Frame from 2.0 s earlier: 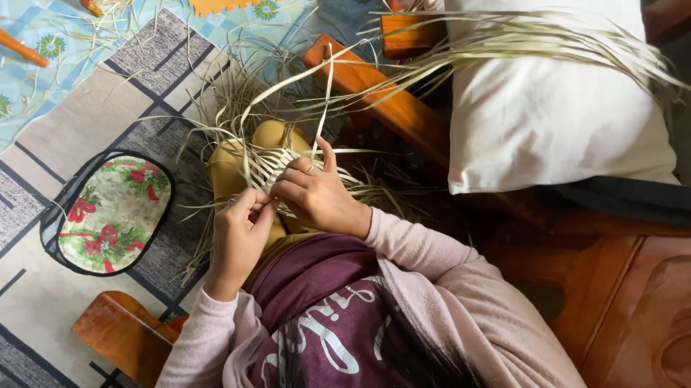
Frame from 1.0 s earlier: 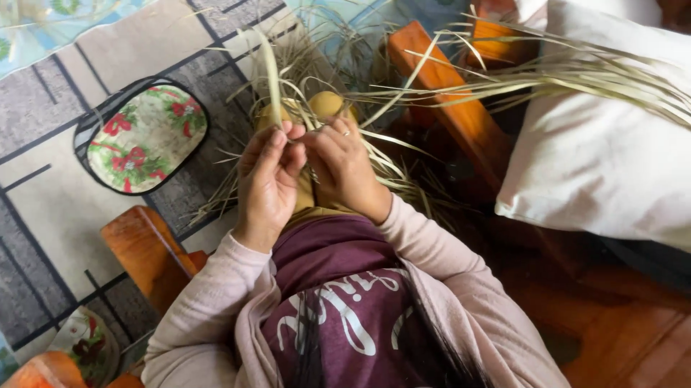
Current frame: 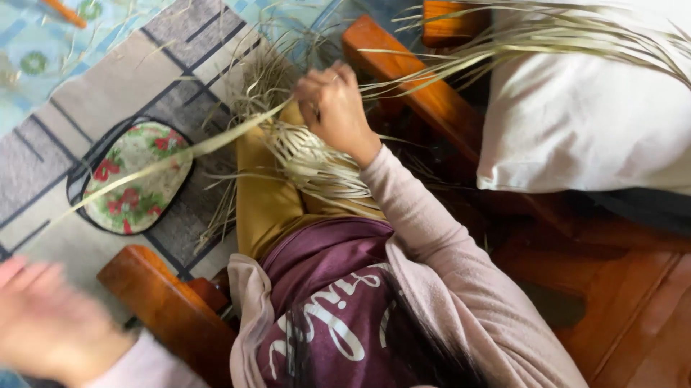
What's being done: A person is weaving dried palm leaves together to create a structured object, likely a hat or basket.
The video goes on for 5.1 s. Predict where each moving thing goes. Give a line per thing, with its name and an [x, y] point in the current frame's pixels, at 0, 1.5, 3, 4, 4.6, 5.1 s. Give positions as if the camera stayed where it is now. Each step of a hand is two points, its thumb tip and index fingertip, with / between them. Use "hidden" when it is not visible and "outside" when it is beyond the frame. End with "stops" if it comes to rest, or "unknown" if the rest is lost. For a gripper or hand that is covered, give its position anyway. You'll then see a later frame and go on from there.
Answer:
long dried palm leaf strip: [221, 140] [114, 159] [227, 157] [292, 176] [281, 168] [219, 122]
left hand: outside/[14, 262] [69, 151]/[62, 144] [249, 195]/[241, 183] [237, 256]/[237, 252] [206, 256]/[210, 255] [199, 146]/[198, 141]
right hand: [310, 101]/[297, 101] [254, 206]/[276, 213] [243, 136]/[208, 131] [361, 63]/[347, 70] [366, 46]/[355, 56] [272, 69]/[305, 78]

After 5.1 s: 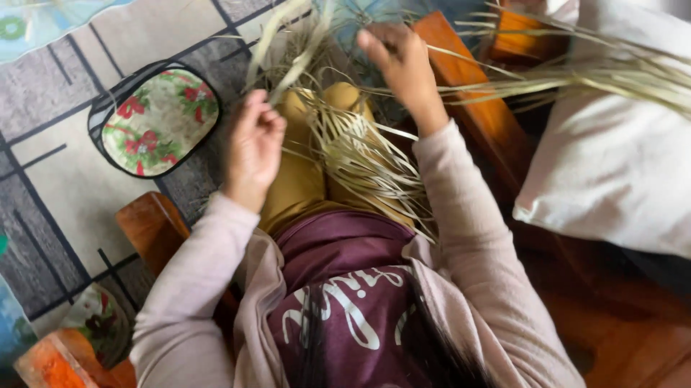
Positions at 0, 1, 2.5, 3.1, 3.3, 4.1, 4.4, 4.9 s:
partly woven palm leaf piece: [348, 135] [348, 135] [353, 151] [348, 161] [347, 162] [345, 154] [344, 152] [346, 159]
long dried palm leaf strip: [283, 81] [278, 143] [341, 143] [319, 146] [322, 146] hidden hidden hidden
left hand: [257, 100]/[256, 95] [201, 166]/[197, 169] [334, 151]/[328, 160] [331, 154]/[328, 151] [332, 155]/[329, 156] [329, 149]/[327, 152] [333, 146]/[327, 152] [340, 147]/[338, 148]
right hand: [357, 37]/[385, 55] [354, 127]/[354, 127] [354, 136]/[356, 129] [323, 149]/[323, 143] [330, 146]/[333, 141] [343, 157]/[339, 157] [352, 161]/[351, 159] [331, 132]/[339, 141]

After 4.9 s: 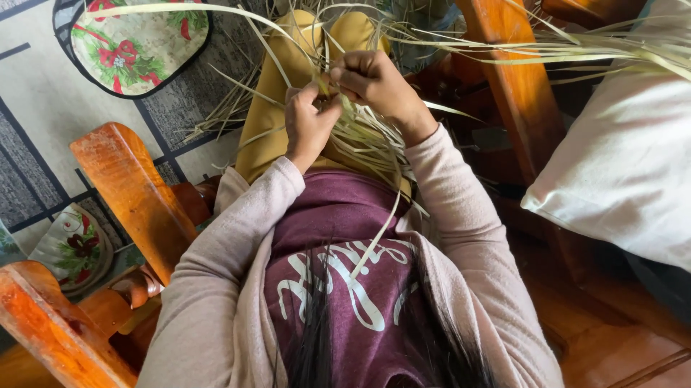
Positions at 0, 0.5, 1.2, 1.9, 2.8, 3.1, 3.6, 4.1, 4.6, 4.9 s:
partly woven palm leaf piece: [345, 113] [353, 111] [346, 111] [351, 113] [356, 111] [345, 104] [353, 109] [354, 111] [359, 102] [348, 101]
left hand: [341, 96]/[338, 96] [345, 98]/[338, 101] [344, 92]/[336, 101] [339, 90]/[330, 99] [347, 97]/[337, 97] [341, 91]/[328, 104] [346, 84]/[337, 94] [341, 76]/[343, 82] [350, 85]/[337, 86] [341, 82]/[333, 87]
right hand: [331, 76]/[339, 89] [329, 84]/[332, 81] [343, 110]/[346, 109] [348, 88]/[351, 94] [330, 69]/[350, 70] [348, 107]/[354, 105] [347, 97]/[356, 102] [357, 87]/[375, 79] [374, 76]/[401, 75] [351, 96]/[369, 102]

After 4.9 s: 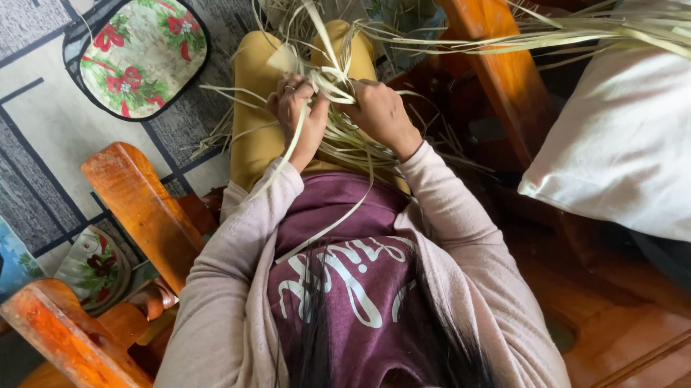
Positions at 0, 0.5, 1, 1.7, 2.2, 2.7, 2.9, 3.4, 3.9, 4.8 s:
partly woven palm leaf piece: [337, 106] [354, 108] [341, 100] [325, 80] [320, 77] [340, 87] [341, 91] [346, 76] [341, 86] [344, 71]
left hand: [328, 88]/[321, 93] [365, 91]/[343, 92] [338, 92]/[312, 93] [332, 75]/[310, 85] [325, 65]/[326, 67] [331, 63]/[323, 69] [342, 65]/[330, 72] [354, 69]/[338, 51] [343, 65]/[322, 73] [332, 32]/[310, 55]
right hand: [339, 101]/[358, 105] [353, 92]/[368, 109] [328, 62]/[330, 64] [295, 33]/[300, 37] [330, 68]/[319, 46] [345, 84]/[349, 67] [342, 80]/[350, 75] [332, 28]/[334, 30] [323, 36]/[337, 33] [354, 55]/[356, 40]

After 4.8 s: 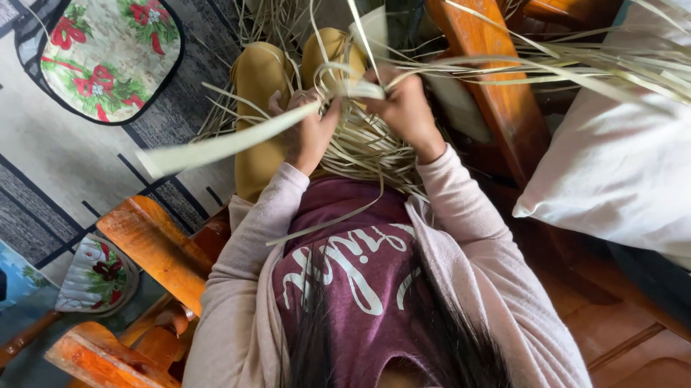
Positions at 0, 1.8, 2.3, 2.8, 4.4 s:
partly woven palm leaf piece: [351, 124] [348, 125] [341, 121] [340, 127] [343, 142]
left hand: [338, 93]/[318, 116] [336, 98]/[331, 102] [331, 96]/[310, 105] [341, 98]/[331, 89] [346, 111]/[343, 116]
right hand: [358, 103]/[360, 89] [427, 45]/[441, 26] [319, 186]/[321, 181] [346, 162]/[368, 123] unknown

